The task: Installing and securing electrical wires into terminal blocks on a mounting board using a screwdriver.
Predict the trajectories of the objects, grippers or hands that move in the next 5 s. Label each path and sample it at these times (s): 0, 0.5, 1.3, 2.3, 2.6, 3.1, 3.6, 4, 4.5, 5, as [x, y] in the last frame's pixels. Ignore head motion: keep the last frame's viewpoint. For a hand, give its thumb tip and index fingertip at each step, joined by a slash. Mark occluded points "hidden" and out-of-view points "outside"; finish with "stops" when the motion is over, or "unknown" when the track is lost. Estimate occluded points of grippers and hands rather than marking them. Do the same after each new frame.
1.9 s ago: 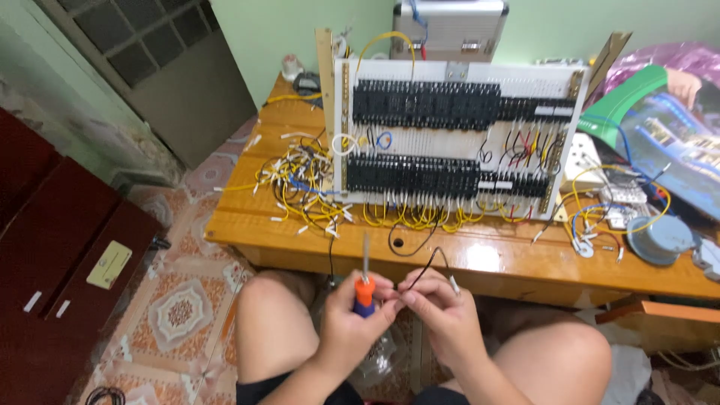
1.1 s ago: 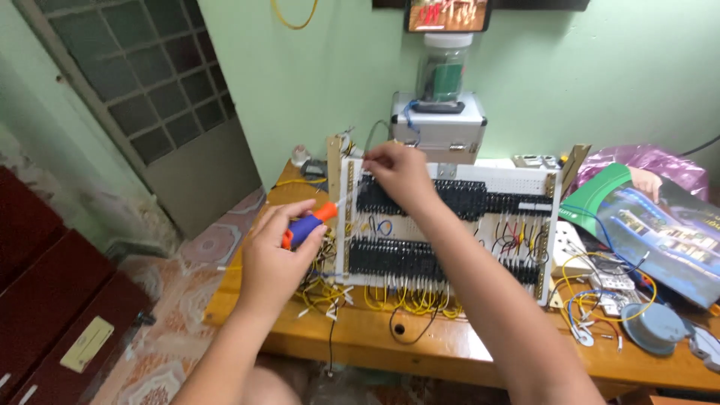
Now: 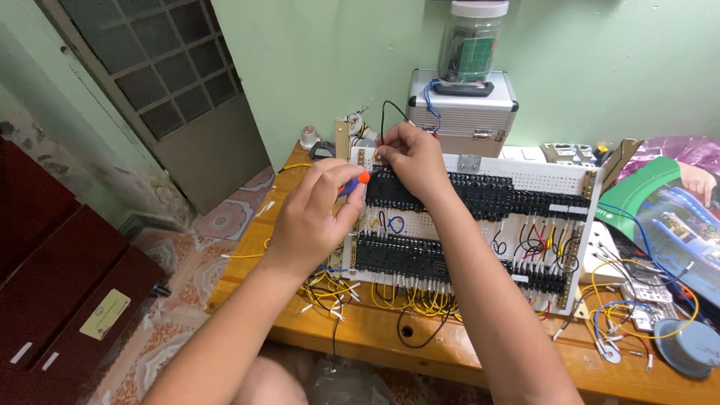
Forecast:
short black wire: [388, 102] [368, 110] [364, 117] [367, 113] [361, 117] [366, 120] [370, 115] stops
left hand: [361, 187]/[363, 168] [360, 189]/[366, 174] [364, 184]/[361, 155] [358, 189]/[358, 137] [367, 189]/[358, 139] [360, 174]/[358, 145] [377, 174]/[373, 139] [367, 175]/[371, 132] [362, 178]/[384, 131] [364, 179]/[391, 133]

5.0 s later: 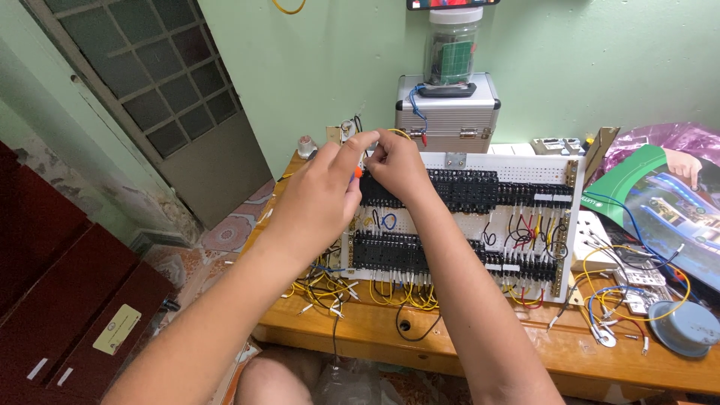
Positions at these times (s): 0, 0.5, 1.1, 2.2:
left hand: [351, 176]/[373, 133] [346, 178]/[366, 131] [331, 183]/[383, 133] [356, 173]/[386, 154]
right hand: [372, 161]/[368, 147] [371, 160]/[368, 147] [375, 160]/[371, 155] [367, 138]/[371, 138]

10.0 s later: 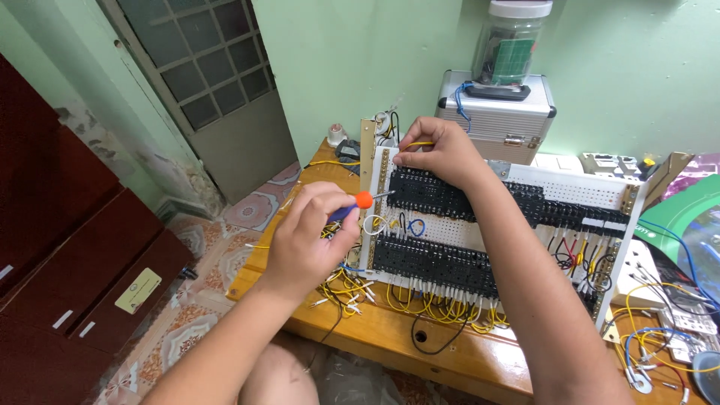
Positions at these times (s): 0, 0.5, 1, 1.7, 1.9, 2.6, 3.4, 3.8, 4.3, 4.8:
orange and blue screwdriver: [362, 200] [379, 185] [387, 188] [385, 186] [379, 187] [379, 190] [378, 191] [362, 195] [365, 195] [378, 187]
left hand: [355, 210]/[352, 203] [378, 208]/[386, 202] [390, 201]/[389, 171] [385, 195]/[381, 169] [387, 196]/[373, 174] [385, 202]/[375, 179] [386, 202]/[376, 178] [373, 208]/[361, 189] [376, 203]/[364, 187] [378, 200]/[379, 165]

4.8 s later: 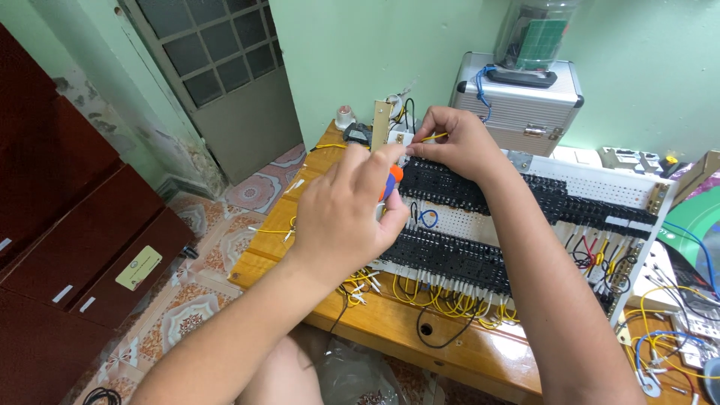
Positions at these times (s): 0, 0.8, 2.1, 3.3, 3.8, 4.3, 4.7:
orange and blue screwdriver: [395, 175] [405, 175] [405, 179] hidden hidden [309, 351] [308, 352]
short black wire: [411, 101] [411, 101] [411, 101] [411, 101] [421, 104] [439, 131] [435, 131]
short yellow wire: [434, 136] [432, 136] [431, 138] [436, 122] [445, 126] stops
left hand: [394, 189]/[399, 151] [399, 186]/[418, 145] [413, 191]/[422, 137] unknown
right hand: [407, 151]/[412, 139] [409, 150]/[420, 143] [408, 151]/[414, 138] [425, 123]/[424, 115] [424, 122]/[414, 114] [454, 124]/[455, 121] [451, 131]/[463, 127]

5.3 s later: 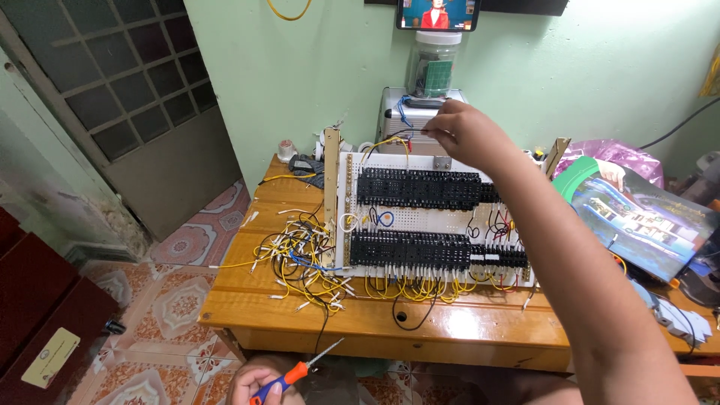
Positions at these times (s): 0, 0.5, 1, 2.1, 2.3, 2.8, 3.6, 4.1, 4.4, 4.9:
orange and blue screwdriver: [297, 372] [300, 373] [304, 372] [308, 373] [289, 369] [376, 190] [421, 178] [420, 176] [421, 174] [426, 174]
left hand: [276, 382]/[268, 374] [280, 382]/[274, 376] [284, 381]/[278, 375] [289, 380]/[282, 373] [267, 382]/[255, 371] [364, 197]/[351, 181] [415, 185]/[427, 170] [417, 186]/[432, 156] [421, 184]/[434, 143] [423, 179]/[427, 150]
right hand: [430, 134]/[425, 131] [398, 157]/[401, 156] [402, 158]/[396, 158] stops

